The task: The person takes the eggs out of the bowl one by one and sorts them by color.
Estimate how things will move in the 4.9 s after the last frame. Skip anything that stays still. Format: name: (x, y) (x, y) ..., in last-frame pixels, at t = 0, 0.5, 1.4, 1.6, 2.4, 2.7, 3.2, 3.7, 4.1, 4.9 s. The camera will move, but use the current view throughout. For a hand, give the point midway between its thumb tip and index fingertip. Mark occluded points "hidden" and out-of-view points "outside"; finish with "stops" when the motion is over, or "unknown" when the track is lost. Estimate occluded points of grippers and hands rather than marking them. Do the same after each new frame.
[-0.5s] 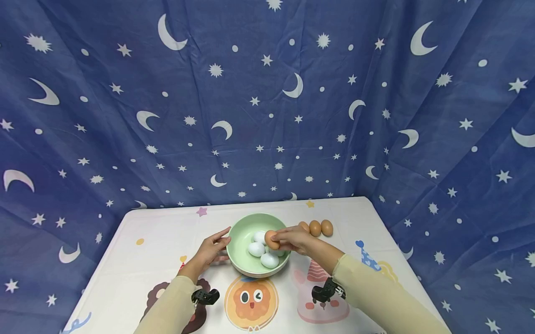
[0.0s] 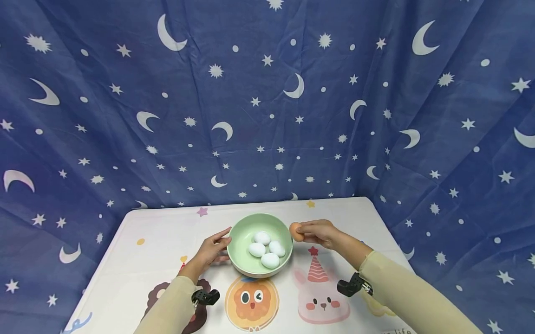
brown egg: (297, 231) (324, 223) (342, 224) (342, 226) stops
right hand: (297, 228) (322, 220) (343, 222) (342, 225) (342, 226) (343, 226) (346, 219) (311, 211) (278, 216) (260, 229)

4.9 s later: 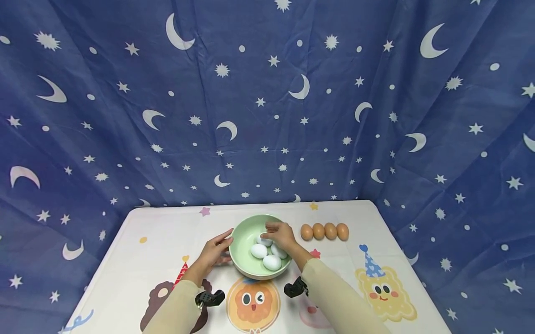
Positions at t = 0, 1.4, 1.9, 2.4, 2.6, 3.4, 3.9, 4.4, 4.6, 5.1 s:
white egg: (265, 239) (262, 237) (264, 231) (280, 231) (290, 234) (309, 247) (311, 251) stops
right hand: (263, 230) (262, 235) (264, 230) (281, 230) (291, 232) (310, 245) (312, 250) stops

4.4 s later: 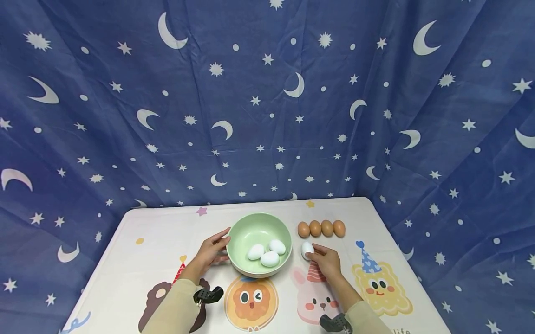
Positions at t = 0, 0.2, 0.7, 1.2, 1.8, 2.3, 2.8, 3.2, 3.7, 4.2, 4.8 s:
white egg: (278, 247) (278, 247) (278, 247) (278, 247) (278, 247) (273, 245) (270, 245) (270, 245) (269, 244) (268, 242) (289, 233)
right hand: (308, 249) (308, 249) (309, 248) (300, 231) (272, 236) (270, 241) (267, 243) (267, 243) (266, 242) (266, 238) (289, 229)

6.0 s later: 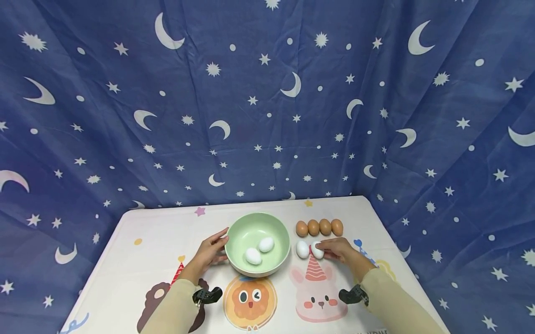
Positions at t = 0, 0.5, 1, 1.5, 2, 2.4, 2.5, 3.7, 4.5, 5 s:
white egg: (266, 244) (266, 244) (266, 244) (266, 244) (260, 243) (261, 242) (261, 242) (285, 223) (330, 243) (329, 249)
right hand: (316, 245) (316, 243) (300, 217) (263, 227) (259, 238) (258, 239) (258, 239) (284, 217) (331, 237) (329, 244)

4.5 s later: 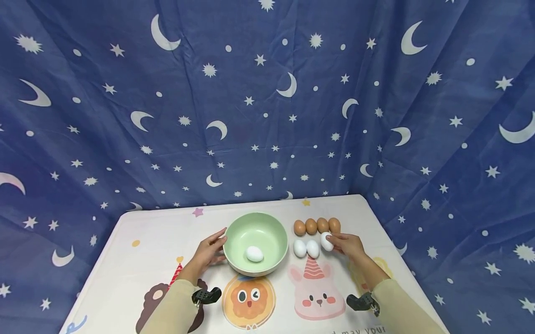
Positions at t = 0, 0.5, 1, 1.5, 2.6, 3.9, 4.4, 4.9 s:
white egg: (254, 253) (254, 253) (254, 253) (254, 253) (253, 253) (272, 240) (295, 235) (324, 238)
right hand: (328, 236) (327, 243) (330, 235) (275, 220) (249, 251) (270, 235) (294, 230) (322, 233)

